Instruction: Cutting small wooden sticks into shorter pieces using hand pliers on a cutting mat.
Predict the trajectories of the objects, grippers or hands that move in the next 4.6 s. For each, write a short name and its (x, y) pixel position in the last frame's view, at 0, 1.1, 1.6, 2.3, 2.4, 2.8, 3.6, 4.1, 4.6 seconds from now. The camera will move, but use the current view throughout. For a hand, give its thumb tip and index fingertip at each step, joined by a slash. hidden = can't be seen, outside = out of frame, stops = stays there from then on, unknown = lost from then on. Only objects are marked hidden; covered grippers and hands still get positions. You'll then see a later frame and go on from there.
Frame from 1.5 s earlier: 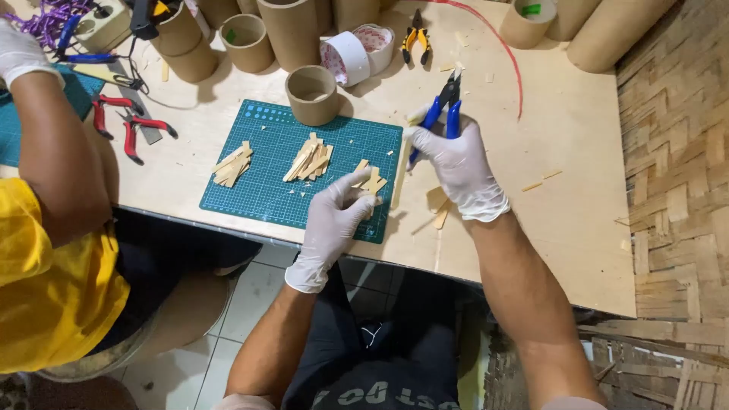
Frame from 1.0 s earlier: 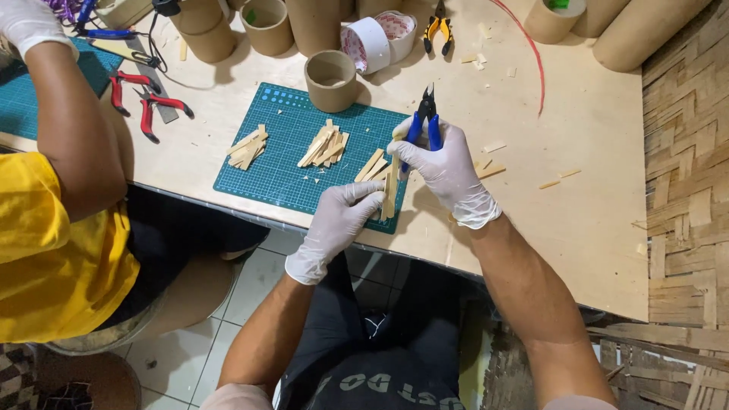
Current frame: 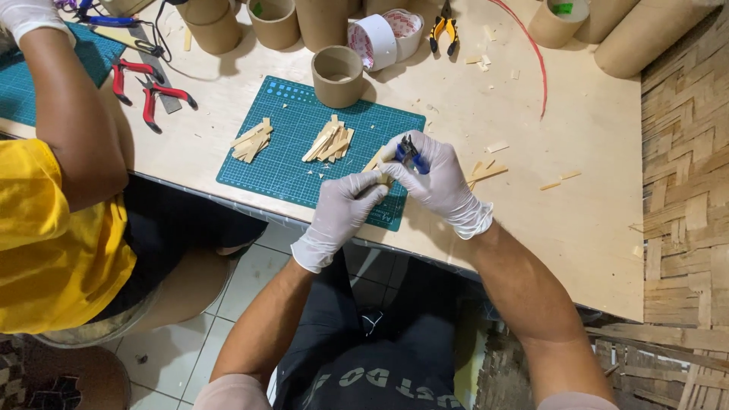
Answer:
blue-handled cutting pliers: (410, 154) (408, 162) (408, 165) (424, 152) (426, 152) (417, 179) (420, 201) (427, 194) (420, 166)
flat wooden stick: (385, 173) (385, 178) (384, 181) (386, 190) (386, 191) (396, 182) (387, 215) (394, 233) (390, 175)
left hand: (392, 190)/(390, 177) (389, 193)/(391, 183) (387, 193)/(389, 179) (394, 197)/(397, 185) (394, 197)/(395, 186) (382, 195)/(394, 187) (383, 245)/(384, 234) (405, 262)/(391, 258) (393, 198)/(384, 192)
right hand: (382, 161)/(385, 154) (380, 178)/(383, 164) (376, 178)/(377, 163) (388, 188)/(392, 156) (390, 188)/(397, 157) (384, 195)/(397, 176) (377, 244)/(381, 177) (383, 251)/(377, 180) (381, 193)/(396, 157)

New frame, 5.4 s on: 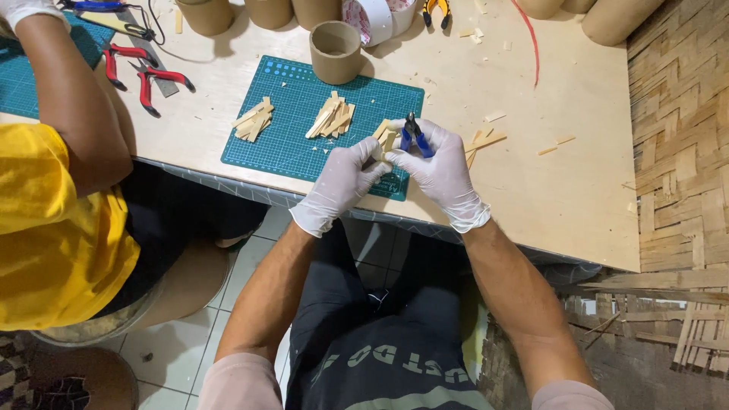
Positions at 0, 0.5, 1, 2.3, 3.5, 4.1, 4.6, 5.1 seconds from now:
blue-handled cutting pliers: (412, 134) (408, 144) (427, 124) (422, 180) (423, 186) (421, 186) (423, 191) (458, 168)
flat wooden stick: (388, 145) (383, 146) (401, 141) (392, 165) (402, 164) (408, 157) (410, 161) (407, 156)
left hand: (386, 168)/(379, 167) (386, 168)/(378, 170) (395, 163)/(398, 166) (384, 177)/(397, 175) (386, 182)/(394, 185) (386, 181)/(416, 160) (393, 184)/(417, 166) (385, 184)/(413, 161)
right hand: (384, 154)/(392, 122) (380, 158)/(383, 126) (385, 156)/(399, 112) (407, 191)/(410, 176) (416, 193)/(423, 185) (417, 193)/(422, 181) (420, 195)/(427, 187) (434, 189)/(438, 178)

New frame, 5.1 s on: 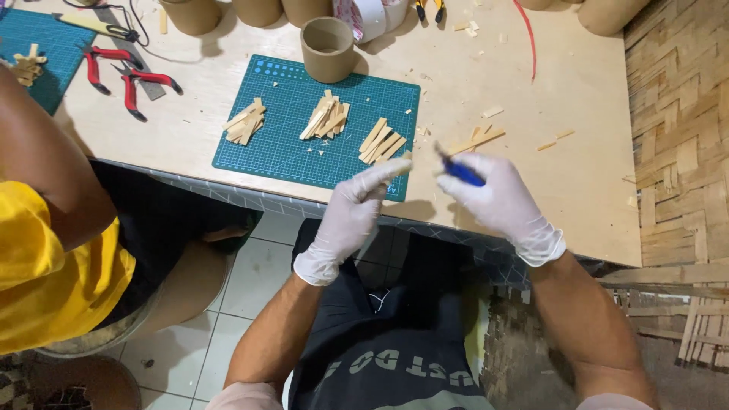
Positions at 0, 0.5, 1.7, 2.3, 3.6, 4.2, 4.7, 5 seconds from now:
blue-handled cutting pliers: (458, 169) (424, 136) (466, 76) (451, 84) (501, 53) (522, 49) (495, 117) (492, 119)
flat wooden stick: (406, 158) (395, 160) (434, 91) (420, 106) (476, 58) (497, 53) hidden hidden
left hand: (383, 187)/(411, 163) (368, 178)/(373, 166) (387, 138)/(386, 122) (396, 125)/(386, 100) (228, 124)/(229, 119) (253, 131)/(236, 113) (291, 130)/(289, 116) (381, 157)/(372, 148)
right hand: (433, 191)/(437, 180) (405, 154)/(410, 150) (446, 86)/(448, 82) (427, 98)/(433, 94) (471, 61)/(472, 61) (493, 56)/(496, 54) (492, 142)/(491, 121) (491, 142)/(487, 127)

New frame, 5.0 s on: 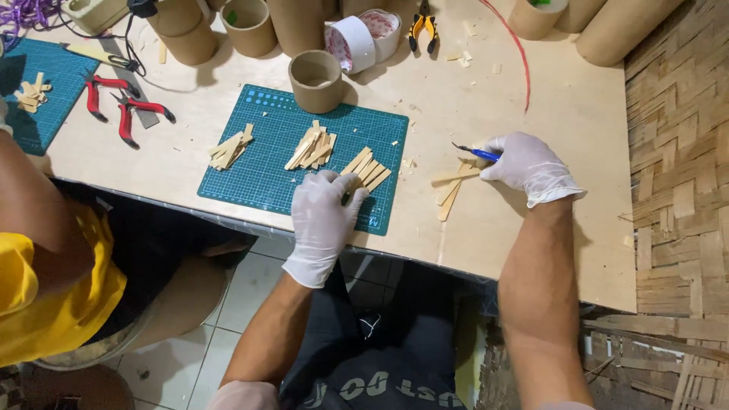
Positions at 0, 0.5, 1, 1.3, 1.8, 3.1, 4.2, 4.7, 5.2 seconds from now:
blue-handled cutting pliers: (481, 154) (482, 146) (484, 129) (471, 131) (451, 128) (399, 176) (392, 176) (409, 173) (411, 184)
long flat wooden stick: (457, 175) (438, 165) (428, 159) (412, 167) (406, 171) (374, 184) (367, 184) (361, 189) (366, 198)
short wooden stick: (357, 178) (358, 178) (357, 157) (359, 164) (368, 180) (355, 185) stops
left hand: (365, 190)/(356, 181) (353, 189)/(352, 184) (349, 173)/(349, 156) (351, 181)/(353, 170) (375, 191)/(377, 178) (383, 203)/(377, 189) (376, 198)/(373, 190) (381, 199)/(377, 193) (380, 201)/(377, 198)
right hand: (479, 177)/(476, 161) (475, 178)/(470, 161) (453, 152)/(458, 141) (445, 156)/(448, 145) (425, 152)/(429, 150) (371, 200)/(379, 188) (372, 208)/(376, 189) (374, 193)/(392, 174) (378, 194)/(395, 184)

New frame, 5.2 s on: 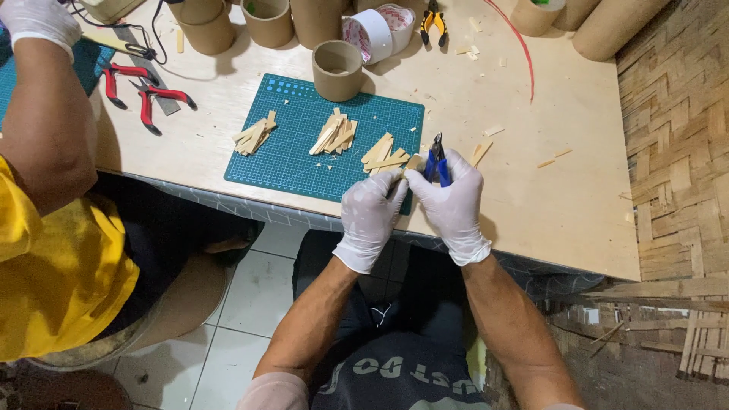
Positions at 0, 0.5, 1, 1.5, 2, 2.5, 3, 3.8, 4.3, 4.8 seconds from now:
blue-handled cutting pliers: (437, 162) (457, 126) (426, 152) (465, 132) (450, 191) (441, 196) (439, 196) (440, 199) (437, 199) (433, 196)
long flat wooden stick: (411, 165) (416, 166) (401, 162) (408, 150) (410, 157) (413, 171) stops
left hand: (405, 180)/(404, 176) (405, 172)/(420, 192) (402, 180)/(405, 170) (410, 170)/(410, 166) (400, 174)/(413, 182) (402, 188)/(416, 180) (399, 190)/(415, 183) (396, 191)/(413, 188) (401, 193)/(419, 194) (398, 192)/(415, 196)
right hand: (406, 172)/(422, 162) (412, 171)/(429, 151) (396, 176)/(405, 159) (444, 137)/(445, 146) (433, 211)/(436, 205) (425, 206)/(430, 200) (425, 202)/(428, 194) (426, 209)/(423, 190) (426, 206)/(425, 194) (424, 207)/(434, 203)

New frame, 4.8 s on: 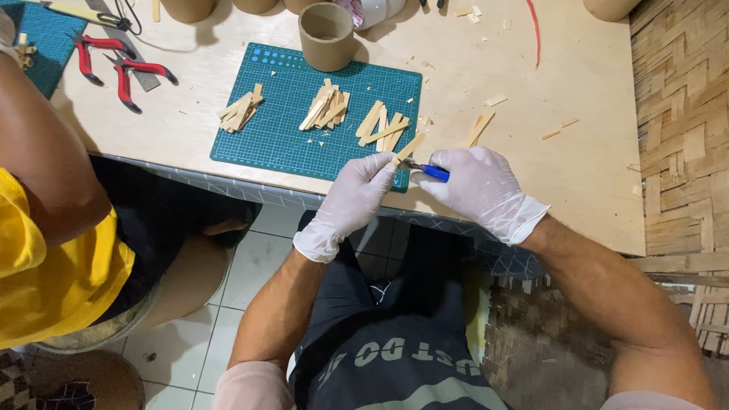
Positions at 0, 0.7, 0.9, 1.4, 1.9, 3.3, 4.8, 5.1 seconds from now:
blue-handled cutting pliers: (429, 170) (429, 169) (430, 169) (437, 167) (445, 167) (430, 171) (440, 177) (439, 179)
long flat wooden stick: (409, 148) (410, 146) (410, 145) (417, 142) (405, 127) (415, 142) (435, 148) (438, 150)
left hand: (393, 166)/(410, 171) (392, 163)/(409, 167) (394, 165)/(412, 168) (397, 152)/(405, 178) (394, 151)/(404, 151) (392, 158)/(397, 142) (406, 170)/(442, 146) (410, 172)/(442, 148)
right hand: (421, 182)/(431, 177) (427, 178)/(438, 173) (429, 177)/(440, 173) (434, 182)/(426, 153) (431, 177)/(423, 160) (421, 177)/(418, 167) (434, 174)/(446, 177) (435, 184)/(446, 180)

